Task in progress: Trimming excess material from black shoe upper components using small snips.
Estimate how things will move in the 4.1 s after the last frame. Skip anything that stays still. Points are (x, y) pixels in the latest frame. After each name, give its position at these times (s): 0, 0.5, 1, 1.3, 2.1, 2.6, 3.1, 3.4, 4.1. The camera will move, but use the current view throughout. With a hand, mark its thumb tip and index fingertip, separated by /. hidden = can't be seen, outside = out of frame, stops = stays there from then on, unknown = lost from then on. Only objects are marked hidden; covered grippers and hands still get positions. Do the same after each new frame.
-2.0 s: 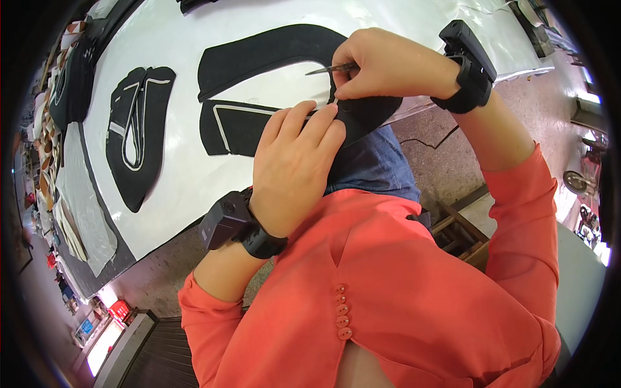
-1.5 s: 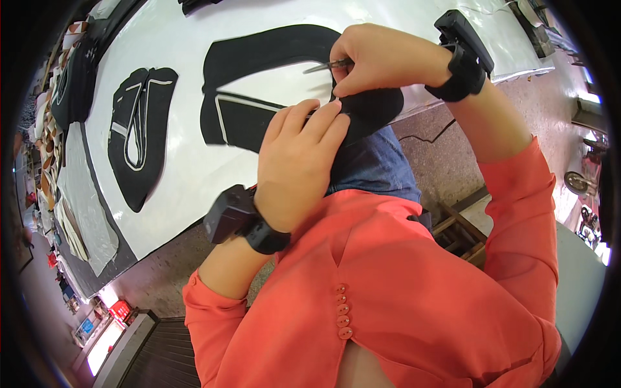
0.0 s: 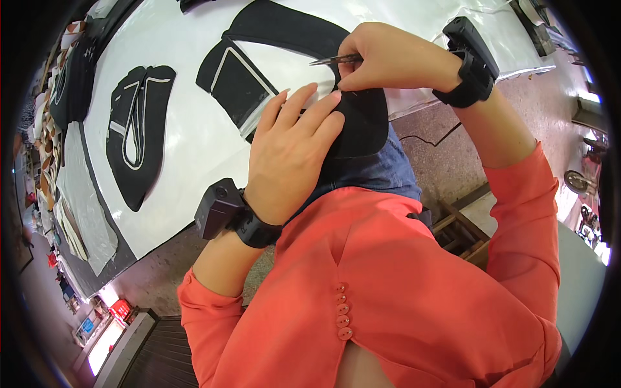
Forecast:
black U-shaped shoe upper: (315, 39) (329, 41) (351, 116) (356, 114) (356, 112) (356, 112) (359, 109) (355, 120) (361, 108)
left hand: (314, 131)/(333, 115) (313, 133)/(332, 116) (320, 135)/(334, 119) (322, 131)/(335, 119) (315, 129)/(335, 116) (320, 134)/(335, 120) (320, 140)/(334, 126) (315, 148)/(331, 135) (318, 137)/(339, 119)
right hand: (348, 83)/(362, 74) (348, 91)/(359, 80) (349, 93)/(361, 83) (350, 88)/(360, 78) (347, 87)/(359, 78) (345, 89)/(357, 79) (345, 86)/(357, 77) (354, 94)/(364, 83) (345, 79)/(359, 71)

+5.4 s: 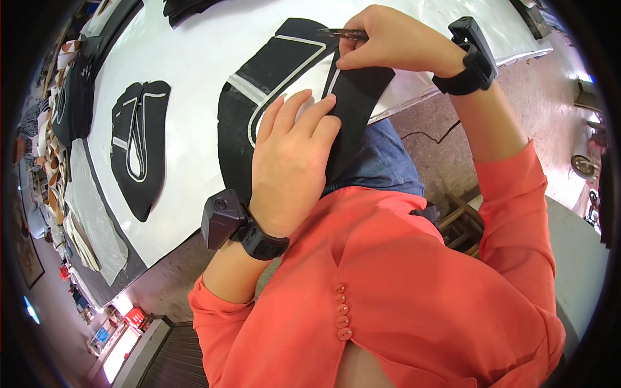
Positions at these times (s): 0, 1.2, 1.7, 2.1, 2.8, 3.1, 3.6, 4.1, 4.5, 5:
small metal thread snips: (349, 34) (381, 49) (416, 66) (409, 93) (389, 70) (388, 57) (326, 130) (298, 120) (312, 108) (312, 106)
black U-shaped shoe upper: (351, 107) (350, 102) (361, 89) (362, 96) (364, 95) (353, 80) (284, 174) (148, 166) (155, 118) (155, 118)
thin white tape strip: (334, 81) (347, 54) (372, 80) (383, 81) (391, 38) (394, 21) stops
left hand: (314, 134)/(329, 124) (328, 92)/(338, 78) (352, 100)/(356, 69) (347, 95)/(356, 67) (352, 98)/(362, 70) (358, 119)/(371, 79) (184, 150)/(194, 136) (123, 171)/(121, 150) (134, 200)/(121, 191) (130, 94)/(121, 77)
right hand: (344, 63)/(354, 60) (367, 57)/(368, 48) (397, 78)/(405, 63) (398, 99)/(423, 95) (388, 77)/(412, 81) (393, 65)/(405, 70) (336, 142)/(333, 125) (294, 130)/(291, 116) (304, 119)/(302, 110) (299, 118)/(298, 109)

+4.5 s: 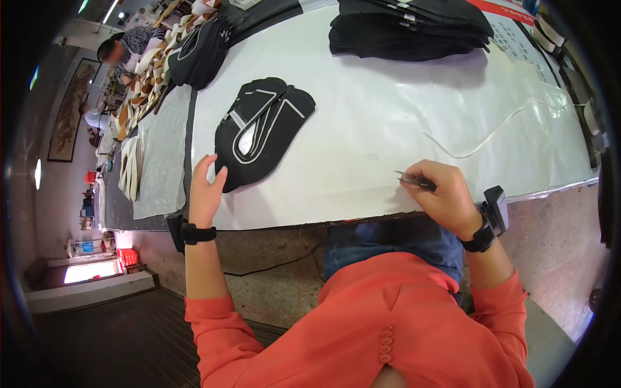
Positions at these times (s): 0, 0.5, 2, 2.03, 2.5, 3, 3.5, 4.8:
small metal thread snips: (416, 180) (418, 179) (421, 176) (429, 176) (472, 141) (447, 152) (463, 151) (418, 200)
black U-shaped shoe upper: hidden outside (402, 9) (395, 19) (405, 169) (410, 173) (416, 172) (413, 136)
thin white tape strip: (490, 136) (490, 136) (490, 136) (490, 136) (490, 136) (510, 121) (509, 123) (515, 168)
left hand: (222, 169)/(213, 155) (288, 89)/(286, 70) (312, 50)/(315, 39) (309, 70)/(314, 56) (344, 208)/(357, 196) (357, 221)/(365, 202) (367, 222)/(374, 206) (398, 209)/(403, 196)
right hand: (408, 186)/(409, 178) (406, 183)/(407, 176) (406, 177)/(407, 172) (410, 172)/(412, 170) (452, 132)/(466, 155) (456, 159)/(457, 151) (463, 162)/(470, 150) (409, 210)/(415, 189)

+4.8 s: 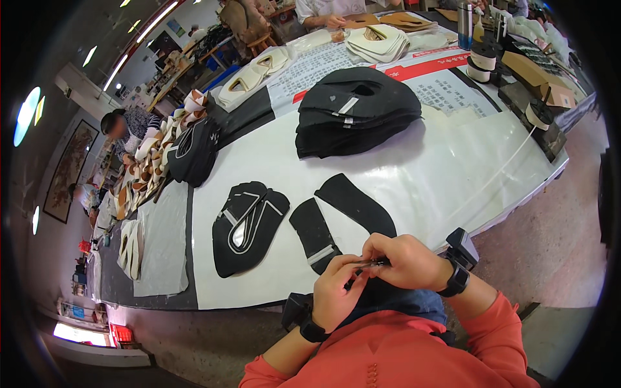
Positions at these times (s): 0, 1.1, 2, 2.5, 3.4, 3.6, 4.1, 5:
small metal thread snips: (374, 263) (371, 264) (370, 230) (363, 232) (346, 202) (339, 212) (337, 213) (334, 217)
black U-shaped shoe upper: (369, 215) (369, 215) (369, 215) (369, 215) (385, 275) stops
thin white tape strip: (456, 211) (299, 300) (351, 259) (322, 248) (327, 239) (324, 245) (321, 246) (326, 238)
left hand: (363, 274)/(365, 262) (170, 331)/(171, 334) (338, 271)/(332, 269) (326, 266)/(320, 264) (332, 279)/(328, 259) (331, 278)/(323, 259) (332, 278)/(328, 258) (332, 259)/(336, 249)
right hand: (369, 272)/(369, 255) (376, 266)/(370, 263) (346, 239)/(338, 216) (352, 242)/(352, 239) (351, 218)/(360, 213) (346, 224)/(354, 220) (343, 225)/(350, 221) (344, 225)/(344, 220)

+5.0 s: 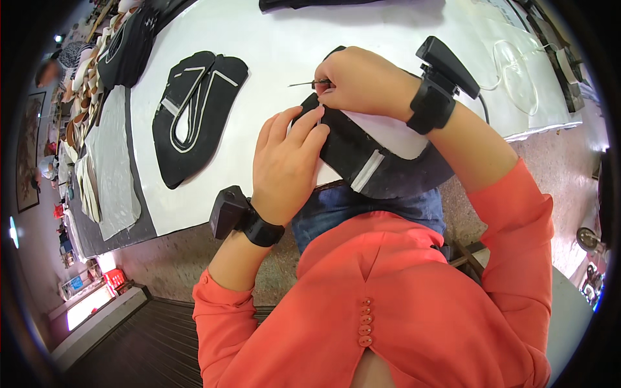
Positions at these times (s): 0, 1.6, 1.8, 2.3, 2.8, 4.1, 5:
small metal thread snips: (315, 83) (356, 183) (357, 183) (406, 140) (394, 123) (405, 107) (404, 92)
black U-shaped shoe upper: (393, 173) (436, 119) (442, 121) (419, 98) (409, 86) (399, 77) (382, 72)
thin white tape strip: (320, 109) (349, 126) (348, 125) (358, 140) (369, 138) (394, 131) (401, 121)
left hand: (313, 144)/(319, 130) (309, 135)/(327, 109) (316, 141)/(326, 115) (320, 175)/(317, 147) (360, 173)/(362, 147) (375, 166)/(390, 150) (386, 154)/(403, 141)
right hand: (330, 95)/(329, 89) (360, 198)/(367, 148) (366, 193)/(368, 142) (396, 150)/(407, 137) (386, 136)/(396, 134) (405, 129)/(414, 127) (412, 116)/(419, 107)

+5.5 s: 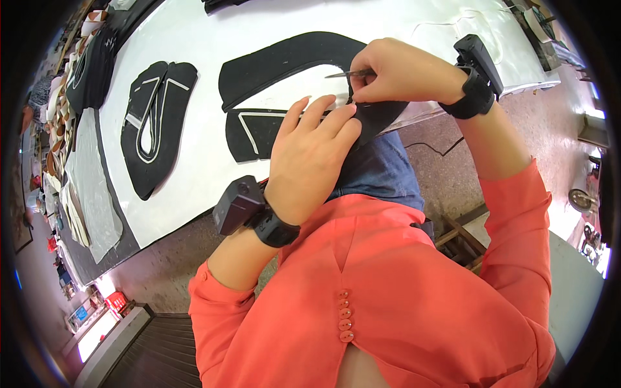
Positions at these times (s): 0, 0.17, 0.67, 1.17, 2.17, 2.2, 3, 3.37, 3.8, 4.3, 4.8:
small metal thread snips: (353, 74) (352, 74) (350, 82) (359, 67) (359, 69) (360, 69) (354, 77) (348, 90) (350, 79) (354, 65) (357, 66)
black U-shaped shoe upper: (315, 50) (315, 50) (321, 51) (321, 50) (338, 53) (339, 52) (366, 126) (359, 136) (367, 123) (373, 111) (373, 113)
thin white tape strip: (352, 103) (351, 105) (347, 110) (354, 100) (356, 100) (356, 100) (353, 109) (346, 114) (351, 109) (355, 100) (355, 102)
left hand: (331, 137)/(351, 124) (328, 137)/(349, 126) (327, 139)/(344, 131) (329, 137)/(351, 123) (336, 134)/(354, 121) (336, 134)/(355, 122) (334, 140)/(352, 128) (323, 143)/(337, 135) (332, 139)/(348, 129) (335, 138)/(353, 127) (331, 143)/(350, 132)
right hand: (361, 94)/(370, 86) (361, 96)/(371, 88) (358, 104)/(370, 96) (363, 92)/(374, 85) (366, 91)/(374, 83) (366, 91)/(375, 84) (362, 100)/(371, 91) (357, 110)/(367, 102) (360, 102)/(370, 92) (362, 90)/(371, 81) (363, 88)/(375, 81)

